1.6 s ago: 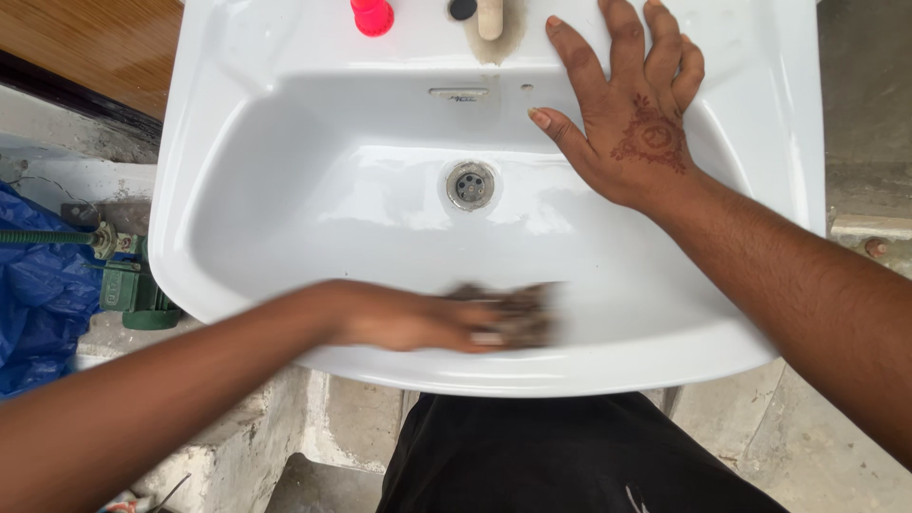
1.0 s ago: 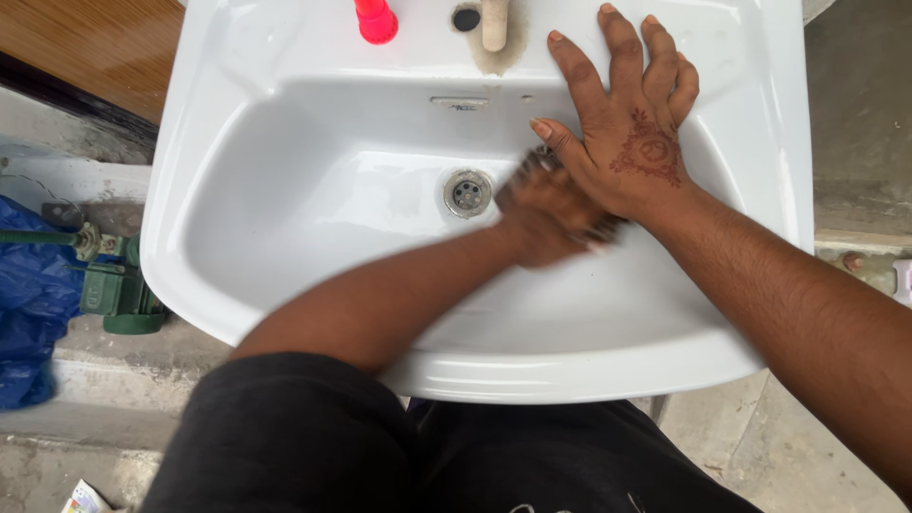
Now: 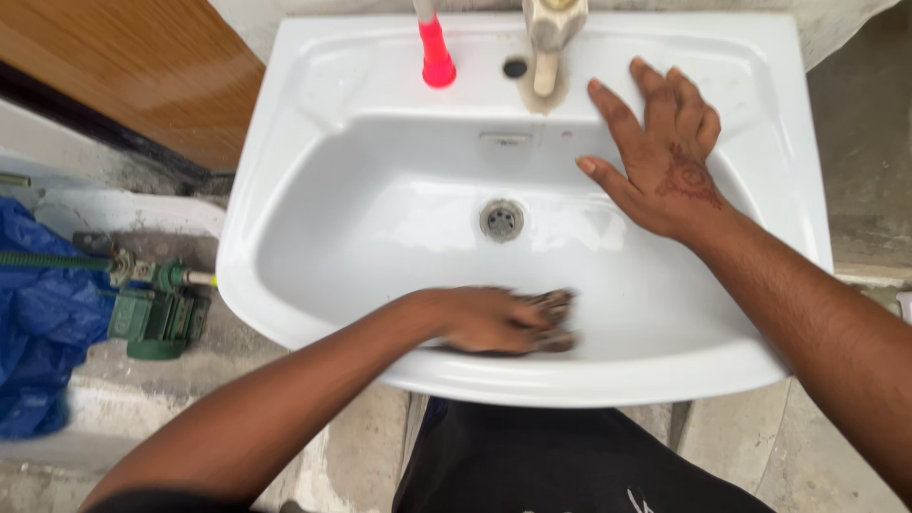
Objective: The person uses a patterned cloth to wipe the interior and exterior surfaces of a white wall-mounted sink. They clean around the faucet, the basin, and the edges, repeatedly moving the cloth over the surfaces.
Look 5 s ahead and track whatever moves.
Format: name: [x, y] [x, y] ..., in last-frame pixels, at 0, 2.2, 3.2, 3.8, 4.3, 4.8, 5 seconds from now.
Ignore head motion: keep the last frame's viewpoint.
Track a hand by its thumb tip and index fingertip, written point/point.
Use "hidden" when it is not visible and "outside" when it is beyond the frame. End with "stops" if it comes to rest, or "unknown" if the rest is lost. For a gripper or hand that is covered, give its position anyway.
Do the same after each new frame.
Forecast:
leopard-print cloth: [539, 321] hidden hidden [576, 118] outside outside [632, 61]
left hand: [540, 351]/[552, 337] [442, 84]/[372, 5] [497, 180]/[519, 70] [502, 184]/[520, 70] [498, 181]/[523, 74] [496, 179]/[520, 76] [488, 179]/[509, 76]

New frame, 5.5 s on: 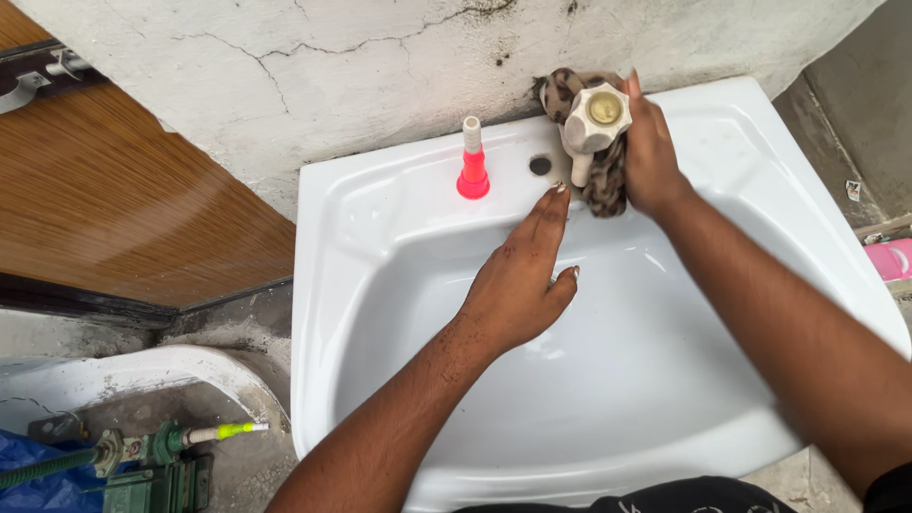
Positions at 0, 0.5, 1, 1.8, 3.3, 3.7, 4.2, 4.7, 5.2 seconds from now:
leopard-print cloth: [596, 143] [573, 113] [585, 209] [521, 251] [600, 171] [637, 176] [709, 176] [704, 197] [608, 166]
left hand: [568, 273]/[560, 189] [575, 277]/[567, 191] [576, 279]/[559, 190] [535, 213]/[522, 212] [580, 201]/[564, 145] [606, 217]/[553, 142] [594, 213]/[570, 117] [576, 208]/[567, 98] [484, 178]/[451, 117]
right hand: [625, 80]/[598, 77] [599, 85]/[607, 63] [602, 160]/[592, 153] [628, 191]/[614, 175] [613, 174]/[623, 164] [608, 163]/[642, 137] [607, 143]/[620, 152] [603, 146]/[620, 151] [581, 188]/[621, 144]

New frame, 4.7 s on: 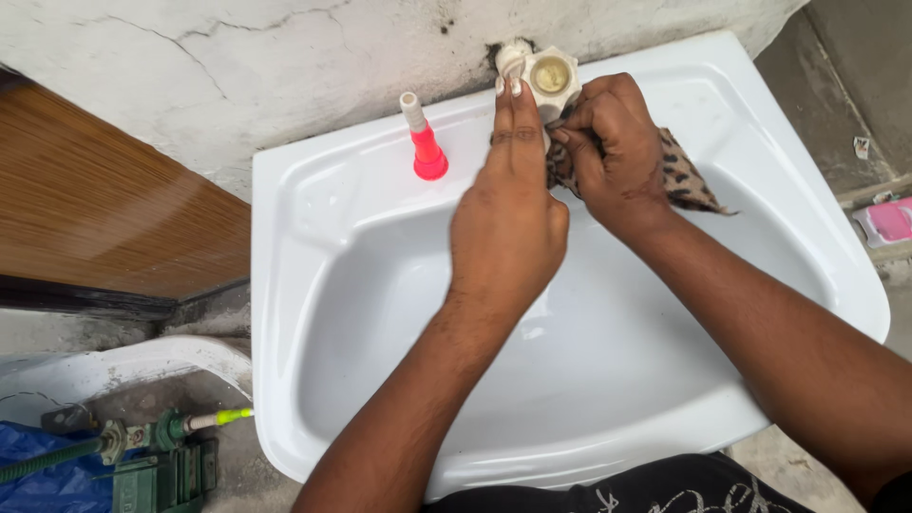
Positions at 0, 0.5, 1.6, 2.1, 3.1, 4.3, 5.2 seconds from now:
leopard-print cloth: [667, 171] [573, 141] [541, 164] [474, 138] [333, 334] [650, 155] [713, 125]
pink and white hose connector: [422, 141] [426, 140] [321, 119] [312, 120] [209, 126] [363, 148] [370, 152]
left hand: [528, 189]/[505, 69] [437, 160]/[395, 96] [339, 137]/[309, 89] [330, 138]/[309, 102] [232, 137]/[192, 103] [380, 168]/[361, 135] [512, 209]/[473, 119]
right hand: [560, 119]/[577, 124] [544, 165]/[586, 116] [473, 239]/[550, 162] [422, 198]/[487, 116] [312, 345]/[297, 318] [630, 189]/[626, 134] [648, 134]/[697, 84]

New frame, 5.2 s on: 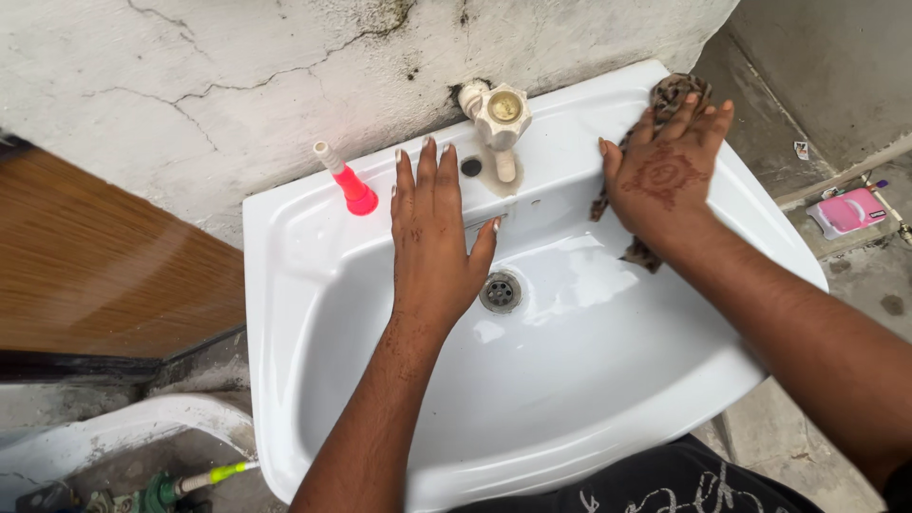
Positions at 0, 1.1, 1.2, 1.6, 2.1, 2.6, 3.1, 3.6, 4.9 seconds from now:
leopard-print cloth: [658, 135] [627, 121] [633, 121] [741, 251] [657, 133] [552, 267] [336, 416] [245, 344] [266, 315]
left hand: [489, 227]/[444, 151] [497, 254]/[450, 172] [497, 255]/[450, 172] [499, 256]/[458, 171] [499, 256]/[456, 164] [399, 352]/[364, 297] [312, 409]/[276, 369] [206, 502]/[183, 458] [213, 480]/[180, 458]
right hand: [603, 149]/[639, 102] [598, 124]/[630, 66] [603, 127]/[651, 68] [706, 252]/[792, 225] [608, 190]/[639, 79] [579, 311]/[540, 262] [375, 469]/[340, 409] [258, 382]/[227, 328] [293, 347]/[245, 304]

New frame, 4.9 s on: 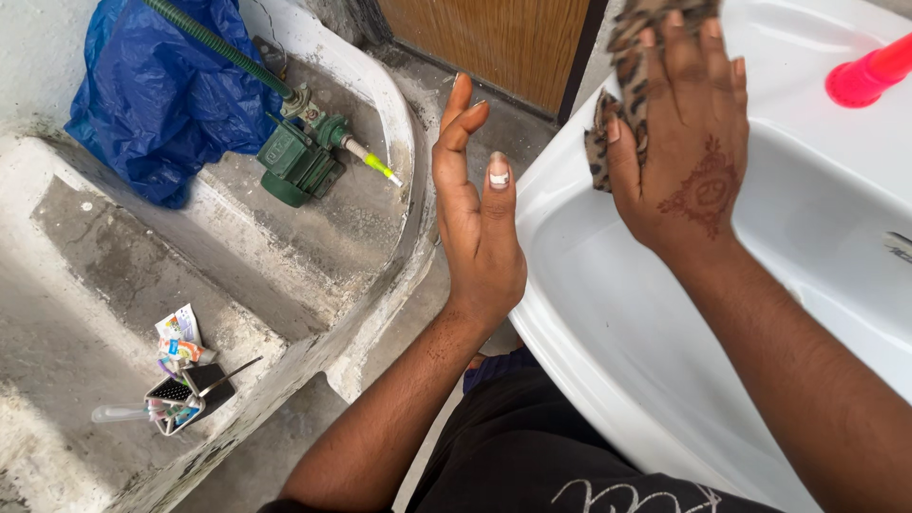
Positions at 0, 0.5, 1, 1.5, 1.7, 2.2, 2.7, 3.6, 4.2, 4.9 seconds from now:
leopard-print cloth: [638, 78] [536, 162] [547, 136] [636, 201] [633, 237] [557, 194] [637, 170] [655, 180] [565, 203] [634, 244]
left hand: [500, 167]/[481, 117] [501, 162]/[488, 114] [538, 160]/[518, 114] [605, 219]/[617, 156] [585, 213]/[615, 167] [489, 156]/[499, 84] [644, 38]/outside [665, 27]/[628, 24] [394, 57]/[447, 20] [564, 188]/[524, 151]
right hand: [608, 135]/[643, 46] [537, 233]/[525, 175] [542, 195]/[537, 123] [710, 160]/[646, 169] [757, 244]/[696, 235] [764, 398]/[755, 345] [771, 396]/[763, 352] [751, 413]/[741, 372] [753, 406]/[750, 360] [766, 386]/[760, 342]

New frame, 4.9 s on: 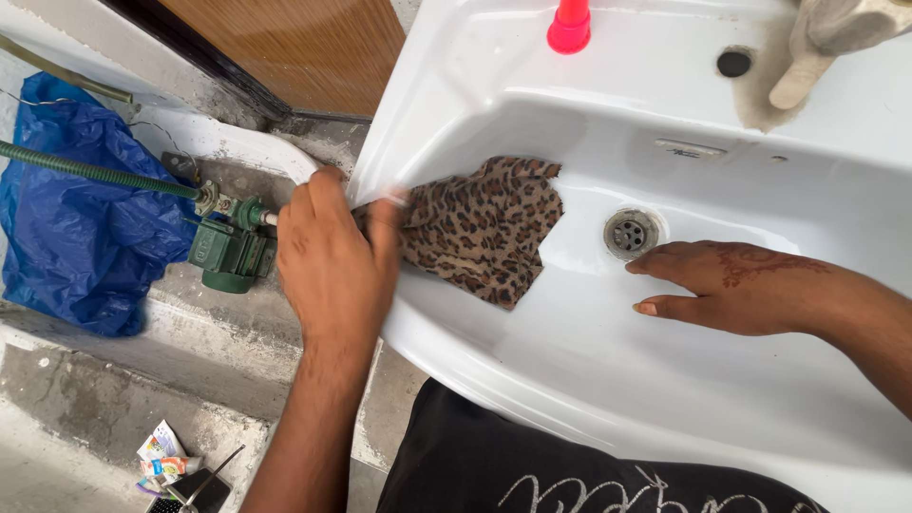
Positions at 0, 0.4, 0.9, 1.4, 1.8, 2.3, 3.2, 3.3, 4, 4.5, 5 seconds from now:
leopard-print cloth: [477, 228] [400, 200] [505, 31] [459, 58] [470, 78] [441, 52] [466, 20] [458, 38] [437, 93] [491, 69] [477, 106]
left hand: [397, 203]/[346, 185] [314, 198]/[306, 211] [527, 60]/[506, 5] [465, 82]/[451, 24] [493, 122]/[481, 64] [450, 77]/[436, 51] [474, 41]/[438, 11] [469, 56]/[434, 17] [480, 169]/[407, 69] [493, 150]/[518, 42] [475, 162]/[472, 64]
right hand: [647, 308]/[647, 269] [646, 316]/[638, 276] [645, 289]/[630, 244] [643, 210]/[641, 123] [645, 216]/[660, 108] [653, 217]/[658, 112] [651, 212]/[664, 104] [652, 214]/[662, 105] [650, 209]/[661, 103] [655, 216]/[659, 109] [657, 215]/[657, 113]

